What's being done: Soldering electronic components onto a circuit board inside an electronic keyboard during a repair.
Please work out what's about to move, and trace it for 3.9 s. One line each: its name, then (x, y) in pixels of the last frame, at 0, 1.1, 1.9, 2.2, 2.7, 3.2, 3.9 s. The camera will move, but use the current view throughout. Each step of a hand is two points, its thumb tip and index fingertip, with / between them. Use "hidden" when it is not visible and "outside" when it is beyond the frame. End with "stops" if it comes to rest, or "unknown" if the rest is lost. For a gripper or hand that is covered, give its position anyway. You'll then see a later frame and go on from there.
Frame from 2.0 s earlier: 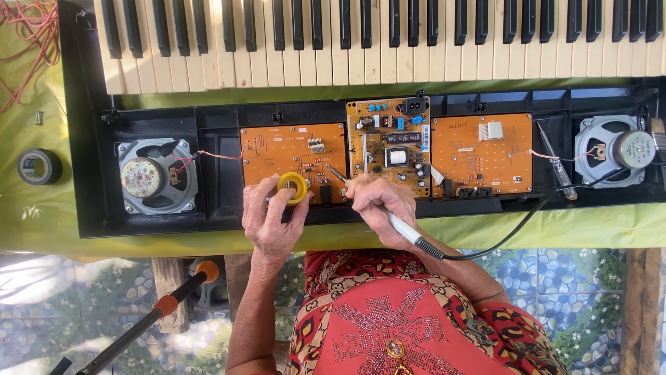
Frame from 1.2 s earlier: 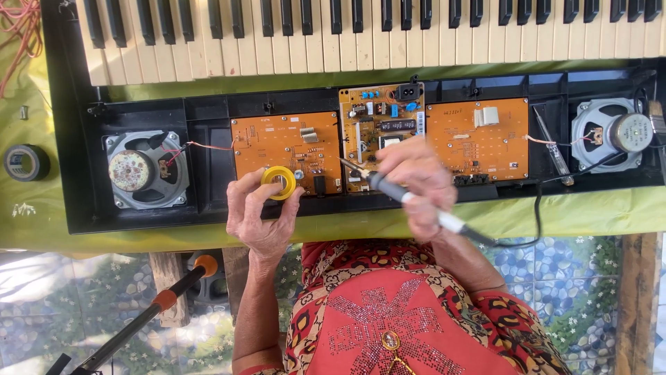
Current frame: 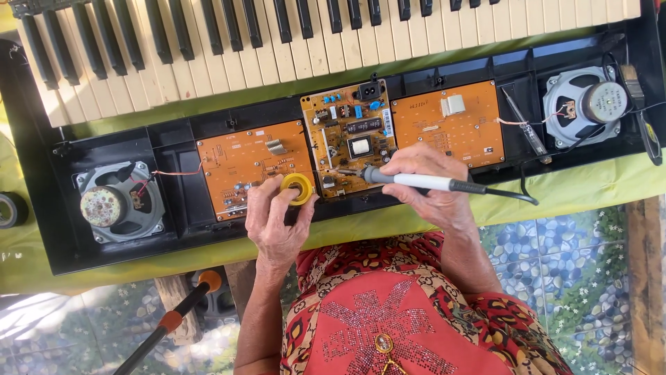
yellow solder wire spool: (296, 189) (297, 195) (331, 203) (337, 204) (344, 207) (344, 209) (329, 192)
white and grey soldering iron: (406, 180) (423, 173) (435, 187) (431, 184) (441, 190) (453, 187) (486, 170)
left hand: (312, 192)/(297, 194) (309, 205)/(296, 192) (346, 220)/(327, 207) (351, 221)/(332, 208) (358, 220)/(343, 213) (359, 227)/(342, 212) (343, 202)/(329, 198)
right hand: (382, 180)/(382, 170) (397, 172)/(400, 162) (389, 186)/(392, 176) (389, 182)/(392, 175) (393, 185)/(400, 182) (412, 181)/(410, 177) (482, 195)/(461, 170)

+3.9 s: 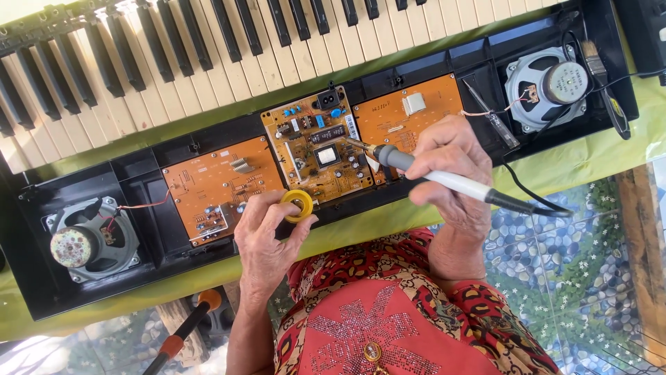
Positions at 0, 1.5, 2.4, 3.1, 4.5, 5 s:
yellow solder wire spool: (296, 206) (309, 198) (314, 193) stops
white and grey soldering iron: (432, 174) (405, 179) (415, 184) (413, 180) (398, 195) (405, 194)
left hand: (311, 214)/(296, 213) (325, 204)/(309, 205) (326, 202)/(310, 200) (330, 199)/(313, 198) stops
right hand: (429, 201)/(410, 175) (380, 179)/(386, 174) (391, 184)/(396, 178) (390, 178)/(395, 174) (393, 224)/(395, 197) (388, 202)/(391, 190)

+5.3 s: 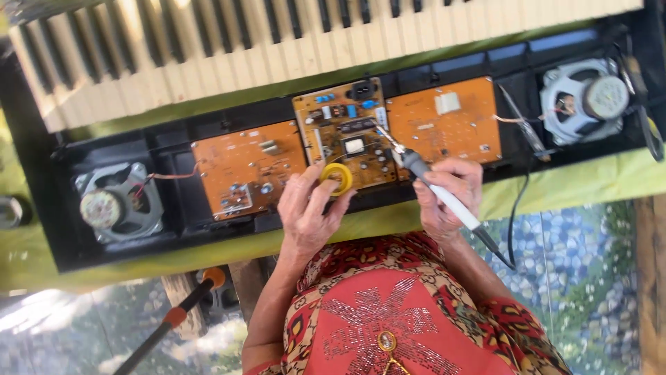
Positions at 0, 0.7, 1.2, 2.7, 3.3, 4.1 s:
yellow solder wire spool: (335, 179) (315, 178) (312, 191) (243, 163) (243, 153) (273, 104)
white and grey soldering iron: (433, 186) (436, 187) (444, 178) (376, 156) (392, 76) (402, 35)
left hand: (353, 186)/(336, 185) (335, 179)/(314, 179) (330, 202)/(310, 193) (267, 165)/(244, 166) (263, 154)/(245, 157) (286, 114)/(268, 104)
right hand: (416, 176)/(426, 175) (424, 182)/(432, 179) (430, 173)/(439, 166) (351, 166)/(362, 146) (361, 82)/(365, 64) (372, 29)/(383, 14)

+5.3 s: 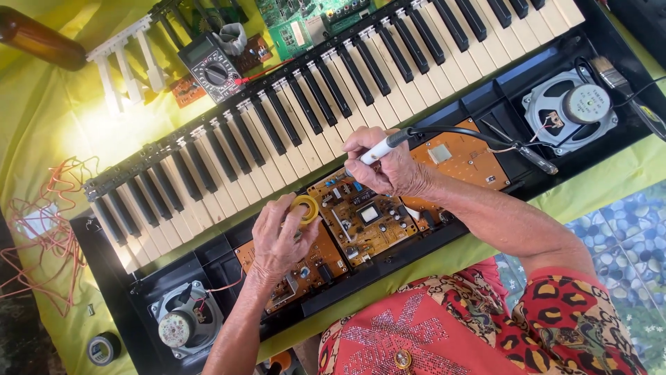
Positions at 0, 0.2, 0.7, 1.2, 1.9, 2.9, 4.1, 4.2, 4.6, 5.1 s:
yellow solder wire spool: (304, 209) (309, 207) (304, 208) (300, 210) (308, 212) (343, 209) (340, 213) (341, 212) (339, 214) (329, 212)
white and grey soldering iron: (373, 155) (373, 153) (374, 154) (369, 151) (373, 146) (378, 142) (380, 145) (378, 146) (374, 144) (384, 139)
left hand: (316, 215)/(306, 212) (319, 211)/(309, 207) (315, 212)/(305, 209) (312, 215)/(302, 211) (321, 215)/(308, 206) (353, 211)/(343, 202) (349, 214)/(340, 205) (352, 214)/(342, 206) (348, 215)/(340, 208) (338, 215)/(328, 207)
right hand: (344, 154)/(347, 143) (344, 156)/(345, 145) (345, 157)/(347, 146) (344, 151)/(345, 142) (346, 148)/(347, 140) (357, 145)/(354, 139) (356, 144)/(351, 139) (356, 146)/(350, 141) (354, 146)/(348, 140) (361, 141)/(357, 135)

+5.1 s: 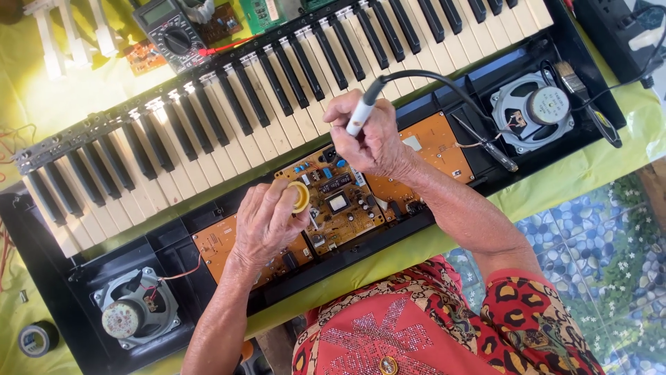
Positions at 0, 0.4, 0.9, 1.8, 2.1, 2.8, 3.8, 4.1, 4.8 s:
yellow solder wire spool: (296, 197) (280, 201) (284, 202) (274, 201) (278, 202) (285, 211) (295, 204) (299, 220) (304, 215)
white and grey soldering iron: (356, 123) (356, 129) (351, 136) (348, 142) (347, 142) (344, 150) (334, 158) (357, 141) (350, 146)
left hand: (305, 200)/(295, 191) (291, 204)/(281, 192) (296, 206)/(284, 193) (287, 202)/(273, 192) (291, 203)/(278, 195) (293, 209)/(287, 200) (304, 206)/(294, 196) (308, 220)/(294, 213) (313, 214)/(301, 208)
right hand: (332, 124)/(328, 117) (328, 129)/(329, 123) (324, 137)/(323, 133) (323, 141)/(324, 136) (321, 140)/(322, 136) (315, 151)/(316, 146) (309, 160)/(306, 156) (335, 143)/(329, 137) (331, 148)/(324, 146)

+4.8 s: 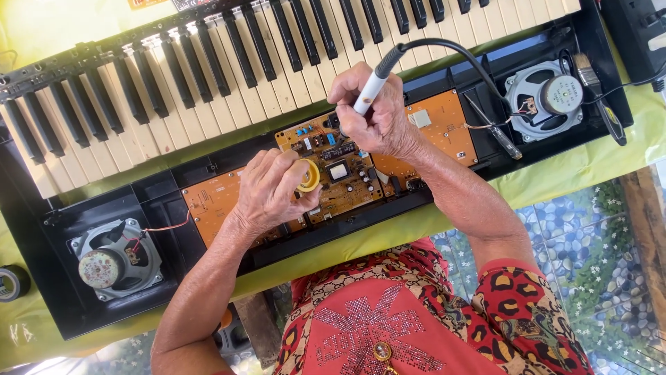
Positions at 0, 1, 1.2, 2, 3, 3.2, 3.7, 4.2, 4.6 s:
yellow solder wire spool: (305, 175) (319, 178) (320, 177) (323, 176) (327, 176) stops
white and grey soldering iron: (363, 104) (443, 169) (433, 173) (421, 180) (423, 186) (424, 195) (432, 207) (429, 190) (431, 193)
left hand: (314, 176)/(303, 167) (326, 185)/(321, 174) (325, 184)/(322, 174) (328, 184)/(325, 171) (331, 183)/(327, 168) (329, 182)/(326, 169) (330, 181)/(327, 167) (329, 179)/(326, 171) (329, 178)/(326, 173)
right hand: (343, 104)/(336, 101) (434, 161)/(432, 163) (413, 169)/(422, 166) (402, 175)/(411, 173) (406, 181)/(415, 181) (400, 188)/(406, 184) (409, 190)/(414, 195) (408, 171)/(412, 180) (410, 172)/(414, 181)

